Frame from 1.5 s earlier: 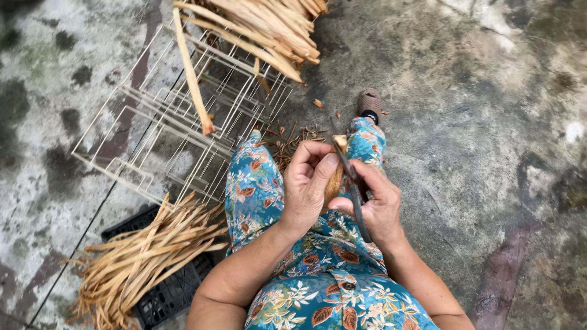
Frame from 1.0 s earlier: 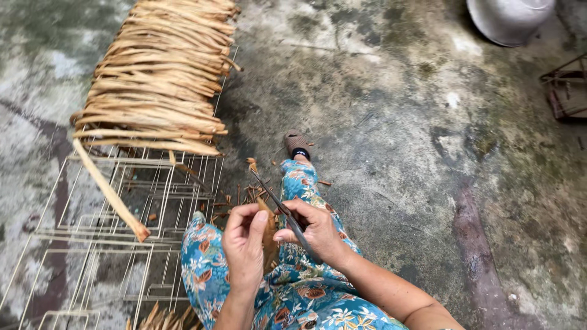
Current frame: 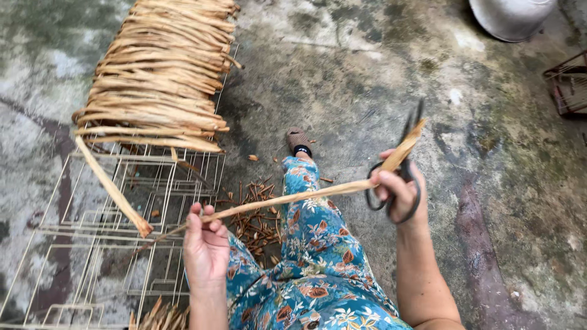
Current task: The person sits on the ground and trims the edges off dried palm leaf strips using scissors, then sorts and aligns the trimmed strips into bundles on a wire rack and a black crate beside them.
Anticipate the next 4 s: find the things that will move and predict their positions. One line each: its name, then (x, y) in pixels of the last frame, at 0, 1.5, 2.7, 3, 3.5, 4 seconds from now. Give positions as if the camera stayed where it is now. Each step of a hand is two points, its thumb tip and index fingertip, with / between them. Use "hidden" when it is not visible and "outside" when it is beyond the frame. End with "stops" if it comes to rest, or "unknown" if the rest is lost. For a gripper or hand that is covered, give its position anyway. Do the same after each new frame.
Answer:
large dark metal scissors: (404, 163) (300, 211) (286, 198) (286, 196) (282, 197) (281, 199)
dried palm leaf strip: (280, 200) (267, 246) (92, 309) outside outside hidden
left hand: (189, 217)/(197, 207) (234, 227)/(241, 219) (59, 329)/(75, 312) outside outside outside
right hand: (384, 174)/(384, 155) (293, 232)/(289, 203) (279, 205)/(278, 197) (281, 204)/(279, 197) (278, 205)/(276, 200) (277, 207)/(275, 203)

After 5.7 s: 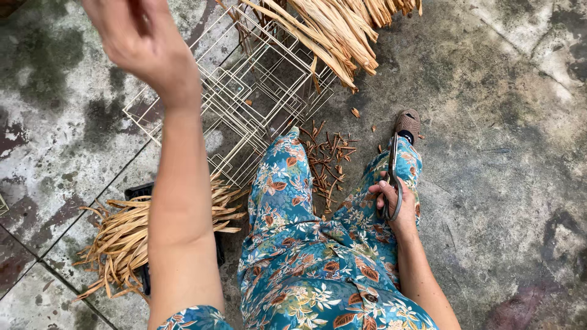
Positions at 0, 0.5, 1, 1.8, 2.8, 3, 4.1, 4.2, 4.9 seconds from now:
large dark metal scissors: (393, 178) (411, 170) (388, 180) (423, 163) (420, 184) (427, 185) (416, 193) (410, 197) (418, 184)
dried palm leaf strip: hidden (276, 107) (251, 52) (334, 185) (335, 227) (330, 223) (342, 135) (337, 137) (333, 168)
left hand: outside (338, 128)/(336, 121) (289, 113)/(299, 100) (334, 190)/(337, 177) (361, 176)/(370, 171) (363, 184)/(369, 175) (364, 202)/(356, 194) (361, 202)/(353, 195) (362, 196)/(361, 185)
right hand: (383, 182)/(381, 174) (390, 185)/(400, 162) (373, 187)/(376, 174) (409, 179)/(411, 155) (385, 196)/(405, 173) (390, 195)/(414, 171) (372, 202)/(397, 177) (369, 202)/(392, 179) (375, 194)/(399, 169)

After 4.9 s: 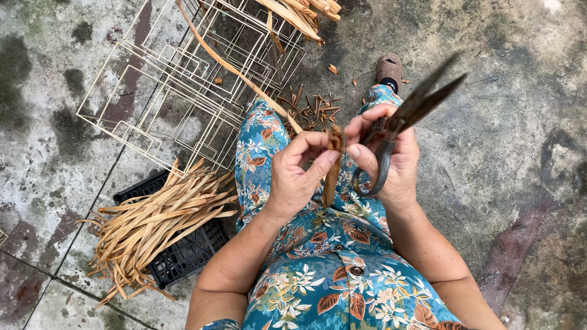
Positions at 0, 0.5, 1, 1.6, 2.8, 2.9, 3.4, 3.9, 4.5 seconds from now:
large dark metal scissors: (393, 128) (349, 165) (349, 164) (372, 155) (360, 165) (368, 157) (494, 144) (549, 229) (442, 172)
dried palm leaf strip: (298, 130) (325, 197) (326, 197) (321, 194) (323, 200) (326, 199) (354, 205) (370, 201) (311, 206)
left hand: (336, 154)/(333, 143) (324, 150)/(315, 135) (326, 145)/(321, 134) (323, 146)/(319, 134) (323, 143)/(322, 131) (323, 142)/(322, 131) (315, 148)/(309, 150) (273, 121)/(237, 103) (288, 134)/(303, 126)
right hand: (348, 149)/(370, 117) (321, 192)/(347, 139) (326, 186)/(345, 147) (344, 171)/(355, 146) (335, 181)/(347, 152) (340, 177)/(352, 146) (454, 153)/(469, 131) outside/(583, 237) (423, 187)/(425, 148)

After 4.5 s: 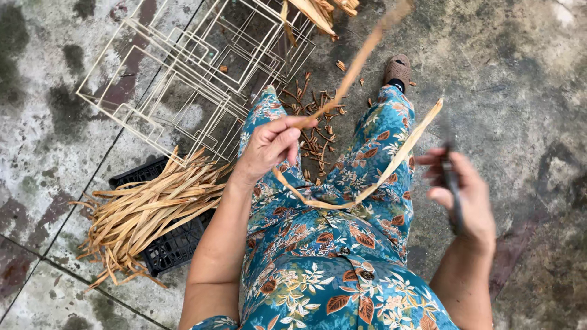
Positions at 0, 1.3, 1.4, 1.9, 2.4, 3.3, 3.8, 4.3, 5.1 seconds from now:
large dark metal scissors: (450, 179) (409, 148) (405, 149) (391, 152) (434, 140) (412, 127) (419, 127) (413, 122) (390, 152)
dried palm leaf strip: (316, 204) (327, 203) (323, 203) (290, 191) (49, 233) hidden hidden hidden hidden
dried palm leaf strip: hidden hidden hidden hidden hidden hidden outside outside (260, 104)
left hand: (299, 130)/(314, 123) (270, 133)/(276, 123) (246, 135)/(235, 118) (367, 188)/(360, 156) (52, 281)/(28, 266) (232, 68)/(231, 59) (316, 1)/outside outside (352, 120)/(353, 103)
right hand: (430, 193)/(434, 154) (401, 157)/(410, 143) (403, 160)/(411, 143) (380, 161)/(390, 140) (411, 145)/(425, 130) (395, 130)/(405, 115) (401, 133)/(416, 119) (396, 128)/(409, 113) (373, 184)/(392, 126)

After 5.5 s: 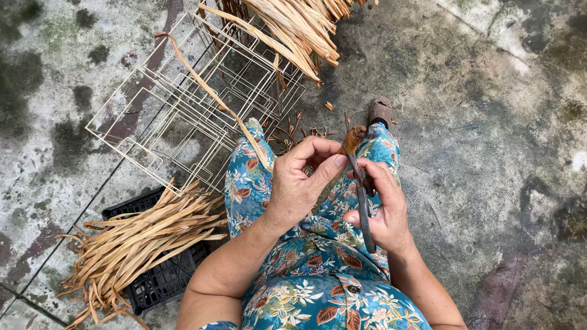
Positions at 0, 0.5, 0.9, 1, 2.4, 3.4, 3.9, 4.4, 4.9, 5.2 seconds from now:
large dark metal scissors: (359, 183) (378, 175) (426, 170) (444, 174) (398, 180) (390, 171) (384, 163) (375, 162) stops
dried palm leaf strip: (255, 147) (257, 153) (299, 202) (301, 209) (291, 261) (256, 234) (151, 234) (10, 240) hidden hidden
left hand: (342, 161)/(342, 153) (346, 164)/(344, 155) (291, 133)/(270, 112) (258, 121)/(219, 104) (316, 169)/(327, 159) (357, 211)/(357, 194) (73, 183)/(72, 176) outside (176, 150)/(169, 138) (283, 87)/(283, 82)
right hand: (341, 220)/(359, 160) (356, 201)/(366, 168) (394, 191)/(403, 162) (417, 194)/(424, 167) (388, 202)/(388, 181) (379, 181)/(374, 173) (376, 166)/(369, 162) (369, 162)/(364, 160) (372, 166)/(369, 162) (372, 168)/(366, 163)

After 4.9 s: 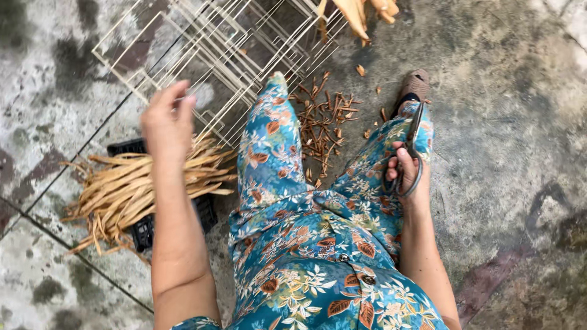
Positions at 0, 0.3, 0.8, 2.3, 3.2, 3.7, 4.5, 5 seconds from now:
large dark metal scissors: (410, 150) (407, 149) (410, 147) (411, 144) (388, 182) (392, 194) (433, 181) (510, 181)
dried palm leaf strip: hidden hidden outside (53, 155) (264, 200) (268, 208) (291, 198) (343, 179)
left hand: (193, 99)/(186, 85) (323, 44)/(325, 37) (350, 28)/(353, 23) outside (368, 153)/(369, 142) (386, 166)/(384, 157) (397, 179)/(391, 166) (374, 202)/(389, 200)
right hand: (401, 151)/(396, 145) (399, 153)/(393, 146) (404, 152)/(396, 143) (405, 147)/(401, 140) (356, 210)/(390, 158) (363, 211)/(391, 168) (398, 194)/(425, 165) (470, 173)/(499, 163)

